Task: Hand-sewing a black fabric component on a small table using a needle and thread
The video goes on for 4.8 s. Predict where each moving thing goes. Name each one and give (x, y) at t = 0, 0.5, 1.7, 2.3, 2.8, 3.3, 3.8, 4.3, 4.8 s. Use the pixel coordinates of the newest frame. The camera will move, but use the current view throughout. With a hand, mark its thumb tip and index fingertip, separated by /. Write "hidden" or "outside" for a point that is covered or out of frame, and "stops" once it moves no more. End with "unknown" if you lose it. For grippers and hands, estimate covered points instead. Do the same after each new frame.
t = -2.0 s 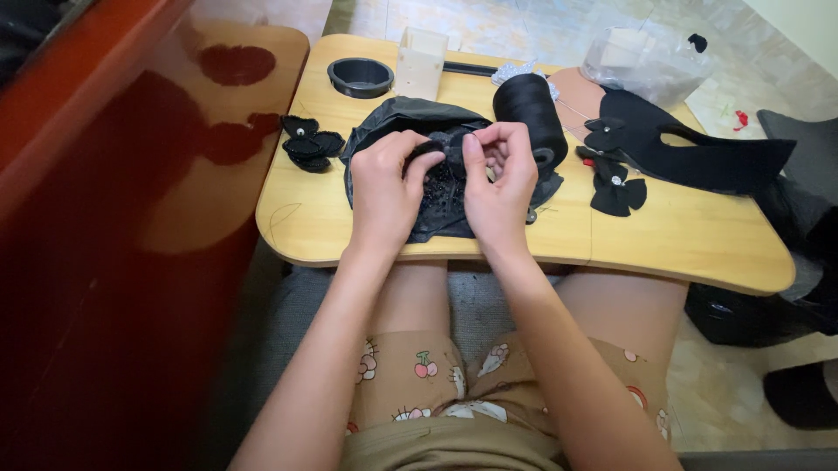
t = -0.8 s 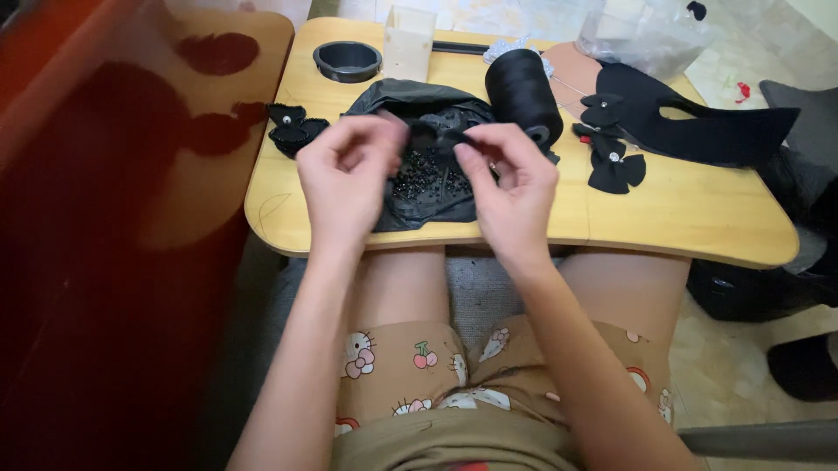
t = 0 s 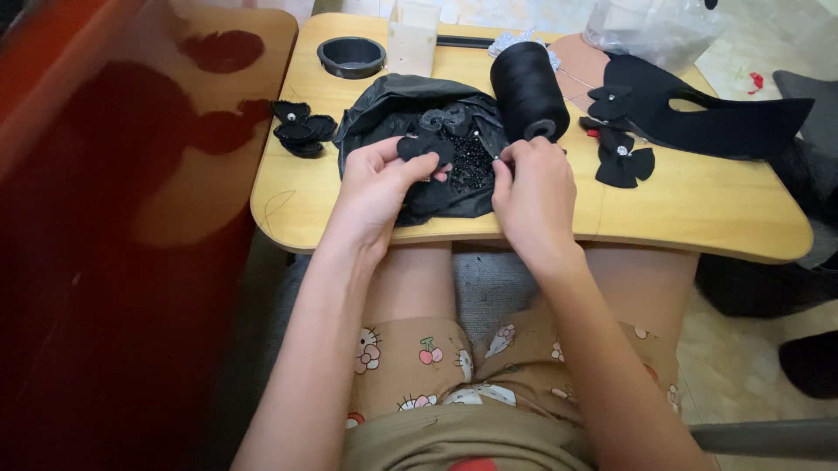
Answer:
black fabric bow with rhinestone band: (426, 167) (407, 161) (426, 116) (432, 128) (433, 135) (386, 163) (341, 190) (396, 180) (383, 170)
metal thread snips: (500, 160) (477, 120) hidden (489, 146) (504, 172) stops
left hand: (439, 158)/(438, 151) (408, 143)/(415, 146) (423, 117)/(420, 135) (428, 97)/(443, 102) (420, 108)/(424, 150) (372, 96)/(371, 131) (306, 105)/(308, 135) (401, 130)/(414, 147) (365, 122)/(363, 125)
right hand: (500, 164)/(504, 163) (504, 133)/(494, 128) (450, 147)/(451, 136) (491, 152)/(493, 139) (437, 141)/(441, 175) (427, 128)/(427, 130) (362, 153)/(357, 157) (401, 138)/(388, 150) (420, 133)/(406, 151)

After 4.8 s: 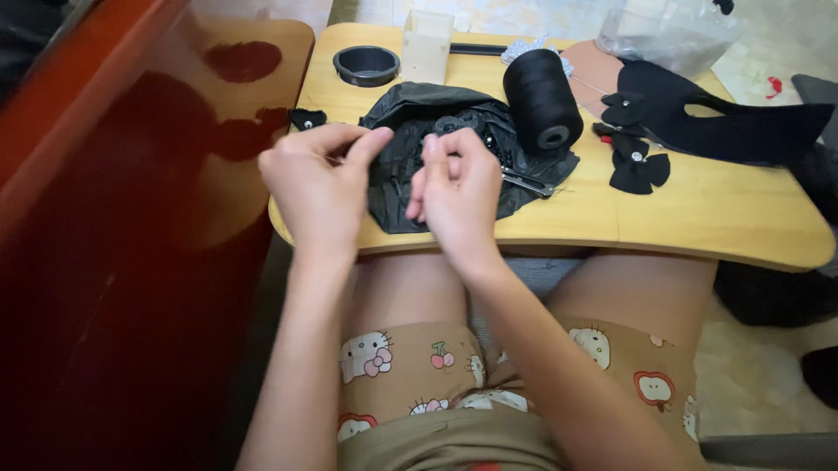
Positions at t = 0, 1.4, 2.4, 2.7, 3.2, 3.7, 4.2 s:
black fabric bow with rhinestone band: (397, 177) (379, 177) (405, 156) (407, 165) (424, 169) (427, 155) (429, 155)
metal thread snips: (522, 181) (522, 181) (522, 181) (493, 168) (475, 166) (454, 164) (459, 164)
left hand: (380, 130)/(378, 133) (369, 131)/(370, 144) (381, 142)/(382, 146) (386, 163)/(390, 152) (401, 169)/(403, 158) (419, 152)/(420, 144) (424, 151)/(425, 143)
right hand: (433, 140)/(420, 159) (396, 149)/(392, 161) (428, 132)/(419, 149) (481, 172)/(488, 157) (516, 123)/(508, 133) (440, 166)/(443, 170) (446, 163)/(447, 165)

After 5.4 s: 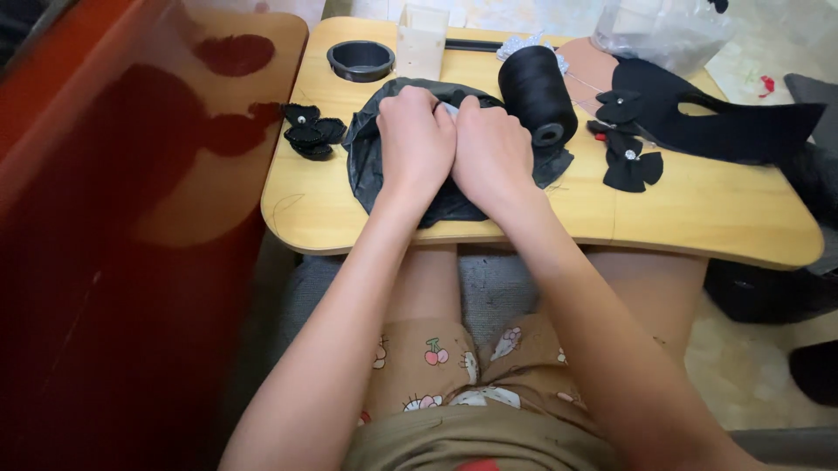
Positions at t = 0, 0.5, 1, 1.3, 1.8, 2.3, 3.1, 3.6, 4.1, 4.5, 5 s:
black fabric bow with rhinestone band: (443, 107) (450, 107) (460, 101) (459, 95) (464, 98) (485, 114) (499, 113) (495, 115) (505, 117) (519, 113) (520, 114)
metal thread snips: (452, 113) (460, 114) (493, 96) (499, 115) (477, 143) (495, 163) stops
left hand: (435, 110)/(439, 117) (441, 110)/(444, 117) (437, 95)/(440, 93) (434, 87)/(438, 83) (438, 84)/(444, 84) (473, 92)/(473, 94) (472, 94)/(470, 71) (470, 95)/(469, 95) (452, 89)/(454, 95) (452, 85)/(449, 95) (343, 107)/(338, 102)
right hand: (457, 123)/(472, 128) (465, 124)/(475, 131) (491, 106)/(505, 116) (498, 128)/(509, 131) (495, 140)/(488, 138) (503, 113)/(497, 124) (530, 113)/(521, 127) (527, 109)/(517, 138) (551, 111)/(531, 142) (566, 112)/(541, 143) (566, 111)/(543, 144)

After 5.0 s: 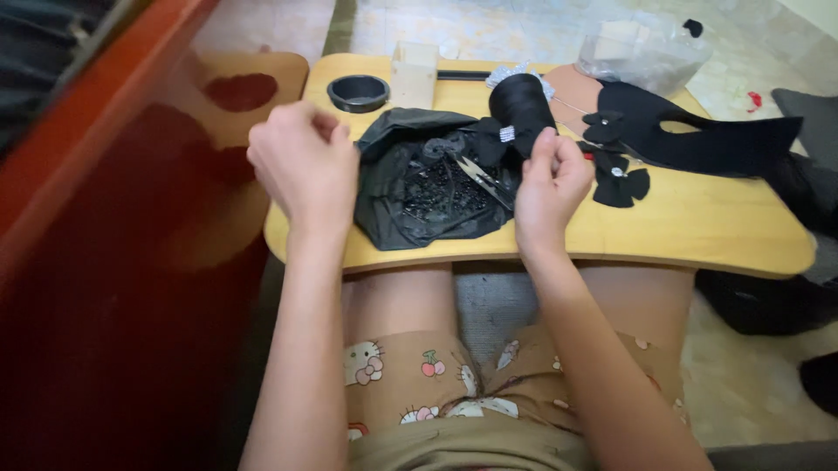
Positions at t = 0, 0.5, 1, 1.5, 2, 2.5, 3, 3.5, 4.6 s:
black fabric bow with rhinestone band: (507, 136) (407, 147) (350, 150) (314, 178) (341, 198) (385, 166) (372, 194) (374, 200) (359, 195)
left hand: (339, 136)/(334, 132) (410, 171)/(402, 119) (319, 142)/(349, 159) (266, 161)/(301, 188) (291, 168)/(316, 211) (308, 210)/(291, 160) (377, 173)/(380, 203) (380, 181)/(389, 205) (358, 184)/(370, 181)
right hand: (550, 132)/(529, 163) (450, 124)/(434, 155) (441, 132)/(433, 153) (375, 146)/(343, 199) (360, 170)/(358, 191) (408, 143)/(405, 160) (386, 168)/(385, 186) (418, 155)/(420, 184) (392, 173)/(392, 179)

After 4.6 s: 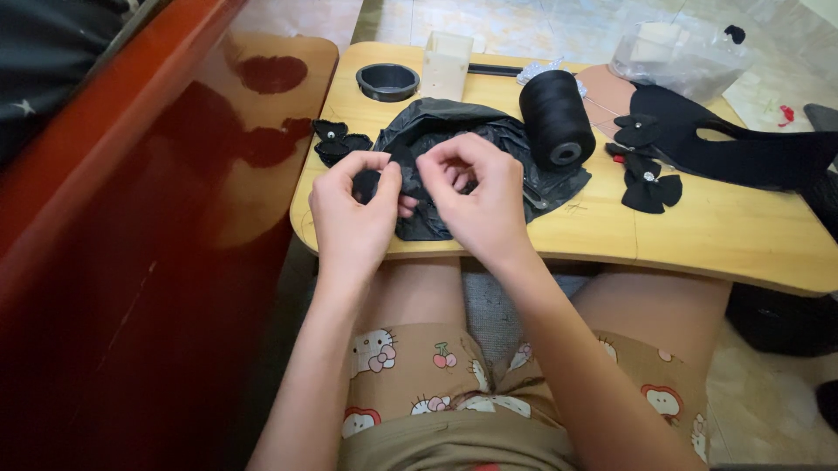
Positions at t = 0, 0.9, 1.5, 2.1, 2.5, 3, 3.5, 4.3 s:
black fabric bow with rhinestone band: (390, 179) (397, 163) (396, 165) (377, 167) (376, 189) (361, 178) (390, 175) (397, 171)
left hand: (390, 168)/(402, 166) (381, 152)/(389, 146) (384, 152)/(390, 149) (355, 153)/(357, 148) (405, 157)/(402, 178) (367, 160)/(348, 161) (392, 167)/(373, 158) (405, 170)/(387, 155)
right hand: (424, 160)/(425, 166) (444, 145)/(436, 156) (433, 164)/(424, 167) (390, 192)/(400, 152) (407, 173)/(406, 178) (463, 163)/(459, 157) (419, 180)/(415, 174) (431, 173)/(423, 169)

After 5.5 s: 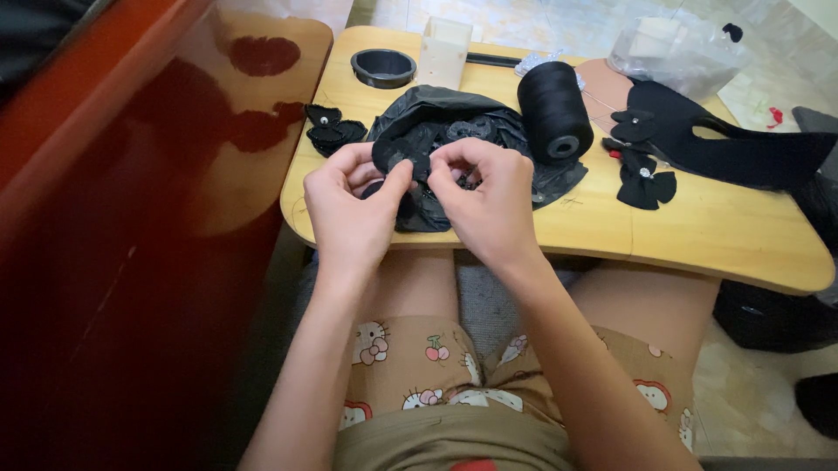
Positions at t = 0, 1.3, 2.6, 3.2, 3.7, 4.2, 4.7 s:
black fabric bow with rhinestone band: (401, 162) (395, 167) (398, 174) (399, 185) (403, 184) (407, 186) (398, 187)
left hand: (407, 166)/(399, 151) (410, 172)/(406, 156) (414, 170)/(414, 162) (426, 174)/(422, 167) (432, 173)/(427, 169) (436, 176)/(431, 172) (427, 181)/(412, 166)
right hand: (438, 163)/(427, 166) (431, 166)/(429, 175) (426, 161)/(424, 140) (429, 156)/(436, 161) (429, 147)/(431, 167) (446, 145)/(447, 165) (484, 117)/(476, 175)

